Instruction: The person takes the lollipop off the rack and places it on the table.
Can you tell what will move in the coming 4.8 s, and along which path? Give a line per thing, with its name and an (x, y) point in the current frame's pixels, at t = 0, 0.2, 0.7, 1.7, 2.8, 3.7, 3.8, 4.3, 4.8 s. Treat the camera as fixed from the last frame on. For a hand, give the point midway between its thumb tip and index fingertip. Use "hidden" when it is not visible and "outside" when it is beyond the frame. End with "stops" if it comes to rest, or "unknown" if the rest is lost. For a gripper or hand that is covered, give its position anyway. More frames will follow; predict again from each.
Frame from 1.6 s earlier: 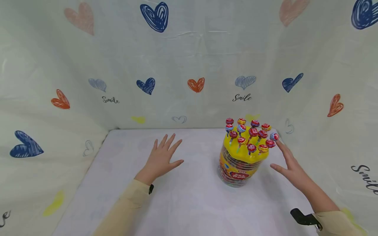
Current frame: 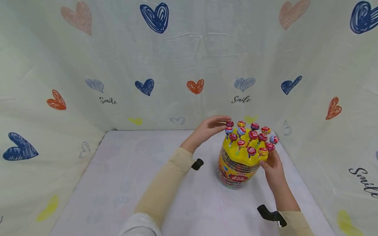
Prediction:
dark red lollipop with yellow stick: (230, 124) (230, 124) (229, 125) (208, 127) (204, 156) (203, 164) stops
left hand: (228, 123) (229, 125) (229, 125) (210, 129) (206, 159) (205, 168) (205, 168) (204, 168) (207, 155)

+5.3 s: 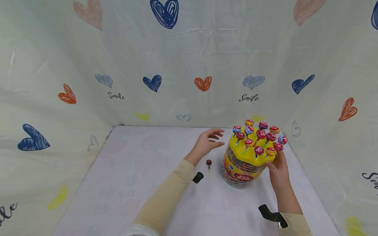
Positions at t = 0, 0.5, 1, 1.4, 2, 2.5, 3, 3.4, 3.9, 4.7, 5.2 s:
blue lollipop with yellow stick: (237, 130) (237, 130) (236, 131) (236, 130) (236, 130) (235, 125) (219, 131) (210, 144) (203, 157) (202, 162) (202, 162)
left hand: (223, 138) (231, 132) (237, 134) (237, 133) (237, 133) (236, 127) (221, 132) (211, 147) (204, 159) (202, 165) (203, 165)

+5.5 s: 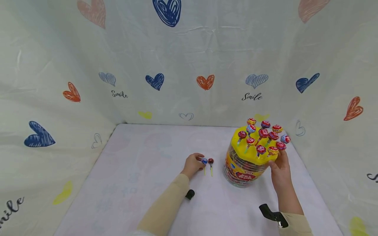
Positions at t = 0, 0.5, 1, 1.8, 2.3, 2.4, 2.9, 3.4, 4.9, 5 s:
dark red lollipop with green stick: (242, 134) (242, 134) (242, 134) (243, 135) (242, 137) (242, 137) (238, 130) (226, 134) (197, 157) (197, 157)
left hand: (203, 163) (205, 147) (221, 137) (241, 140) (244, 144) (244, 143) (237, 138) (227, 139) (198, 161) (198, 162)

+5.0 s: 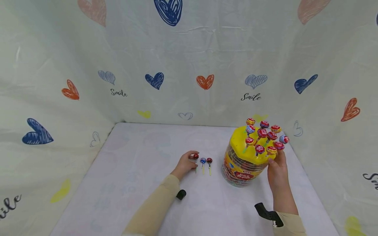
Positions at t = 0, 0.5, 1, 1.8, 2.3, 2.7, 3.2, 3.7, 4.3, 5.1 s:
red and yellow lollipop with green stick: (249, 140) (249, 140) (249, 140) (249, 140) (249, 140) (249, 140) (249, 140) (250, 141) (250, 141) (226, 139)
left hand: (197, 161) (197, 164) (197, 165) (196, 160) (212, 144) (227, 141) (242, 147) (248, 149) (249, 149) (227, 145)

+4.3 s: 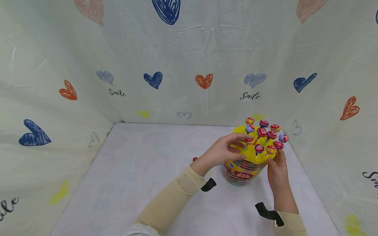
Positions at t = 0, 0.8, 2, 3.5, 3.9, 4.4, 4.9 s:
red and yellow lollipop with green stick: (249, 140) (225, 138) (189, 153) (187, 160) stops
left hand: (249, 148) (226, 144) (189, 157) (187, 164) (187, 157) (198, 150) (217, 146)

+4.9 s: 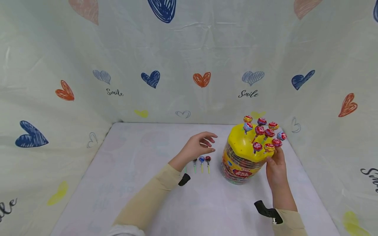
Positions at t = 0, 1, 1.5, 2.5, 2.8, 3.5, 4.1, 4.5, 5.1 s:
purple and red lollipop: (257, 147) (258, 148) (258, 148) (219, 143) (199, 150) (179, 156) (183, 157) stops
left hand: (215, 145) (257, 155) (259, 158) (221, 148) (200, 154) (179, 159) (184, 161) (185, 161) (182, 162)

